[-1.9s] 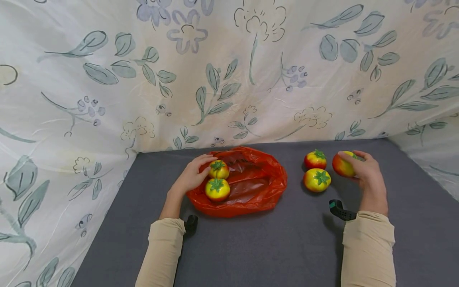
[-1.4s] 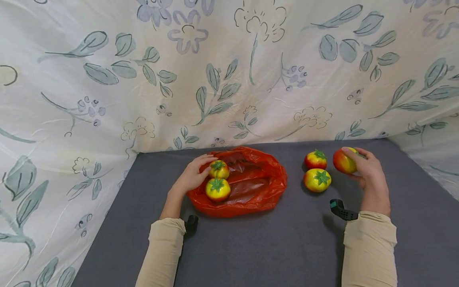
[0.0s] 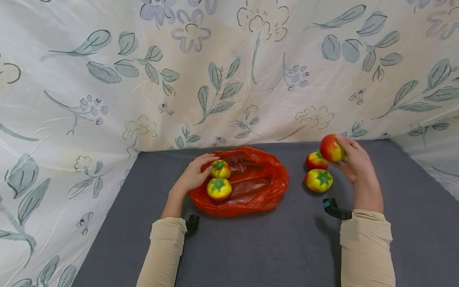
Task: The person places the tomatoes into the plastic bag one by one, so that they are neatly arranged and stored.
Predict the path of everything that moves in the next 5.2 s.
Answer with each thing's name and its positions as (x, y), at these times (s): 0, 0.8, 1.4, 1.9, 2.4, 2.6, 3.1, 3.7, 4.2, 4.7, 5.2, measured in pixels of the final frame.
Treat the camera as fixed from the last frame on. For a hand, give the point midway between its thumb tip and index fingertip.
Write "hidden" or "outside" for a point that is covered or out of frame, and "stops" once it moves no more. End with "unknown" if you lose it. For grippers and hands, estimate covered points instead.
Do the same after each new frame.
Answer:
red and yellow tomato: (333, 148) (317, 142) (306, 141) (298, 142) (292, 143) (287, 144) (280, 144) (274, 147) (269, 149) (265, 153) (261, 155)
right hand: (340, 137) (326, 127) (313, 127) (304, 128) (296, 129) (292, 131) (283, 133) (276, 136) (270, 139) (265, 143) (260, 145)

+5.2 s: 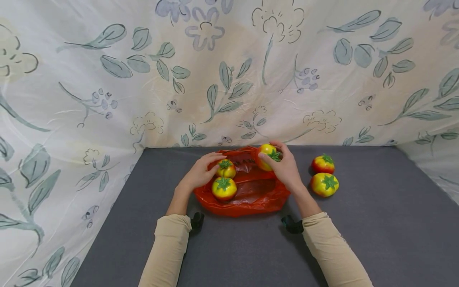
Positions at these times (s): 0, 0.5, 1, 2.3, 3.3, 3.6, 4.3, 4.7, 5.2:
red and yellow tomato: (268, 157) (263, 159) (258, 162) (245, 169) (242, 169) (244, 168) stops
right hand: (267, 148) (262, 150) (257, 153) (243, 161) (240, 163) (242, 161) (273, 138) (297, 131) (323, 127)

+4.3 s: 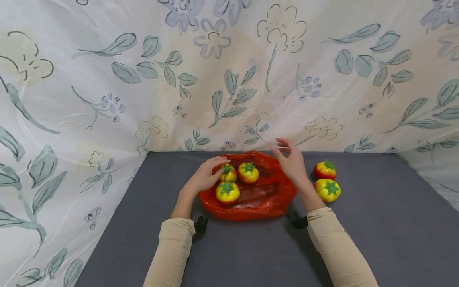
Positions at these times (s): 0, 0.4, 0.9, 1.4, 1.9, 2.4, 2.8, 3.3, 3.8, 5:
red and yellow tomato: (325, 171) (325, 171) (325, 171) (325, 171) (325, 171) (325, 171) (325, 171) (325, 168) hidden (338, 155)
right hand: (276, 144) (299, 137) (325, 133) (347, 135) (354, 146) (344, 156) (337, 158) (331, 161) unknown

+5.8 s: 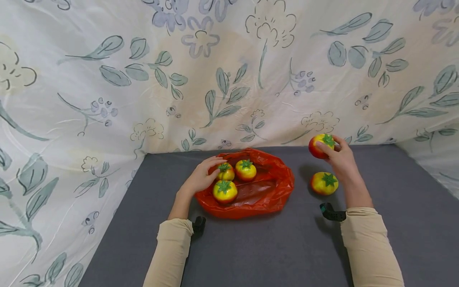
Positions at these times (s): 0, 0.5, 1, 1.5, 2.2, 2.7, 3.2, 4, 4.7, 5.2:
red and yellow tomato: (321, 146) (305, 147) (290, 150) (279, 155) (264, 164) (254, 175) (250, 182) (250, 188) stops
right hand: (328, 137) (309, 139) (294, 142) (280, 149) (264, 159) (252, 170) (248, 177) (248, 185) (250, 182) (255, 173)

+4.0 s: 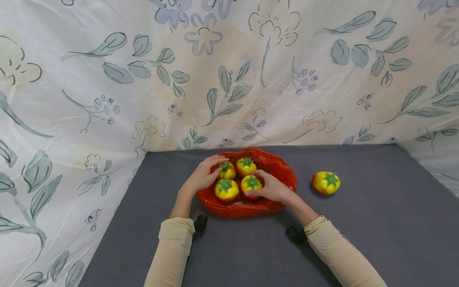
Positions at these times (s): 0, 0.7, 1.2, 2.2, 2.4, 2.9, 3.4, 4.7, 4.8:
right hand: (250, 183) (252, 180) (257, 172) (287, 147) (292, 145) (312, 139) (327, 138) (339, 153) (337, 155)

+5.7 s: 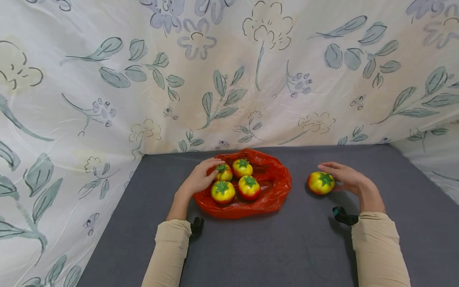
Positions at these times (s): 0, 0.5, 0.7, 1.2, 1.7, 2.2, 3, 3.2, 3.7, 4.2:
mostly yellow tomato: (321, 183) (320, 183) (320, 183) (320, 183) (322, 175) (328, 162) (316, 154) (310, 153) (291, 156) (274, 161)
right hand: (322, 166) (321, 168) (321, 170) (318, 173) (324, 166) (331, 154) (322, 145) (316, 145) (296, 148) (279, 152)

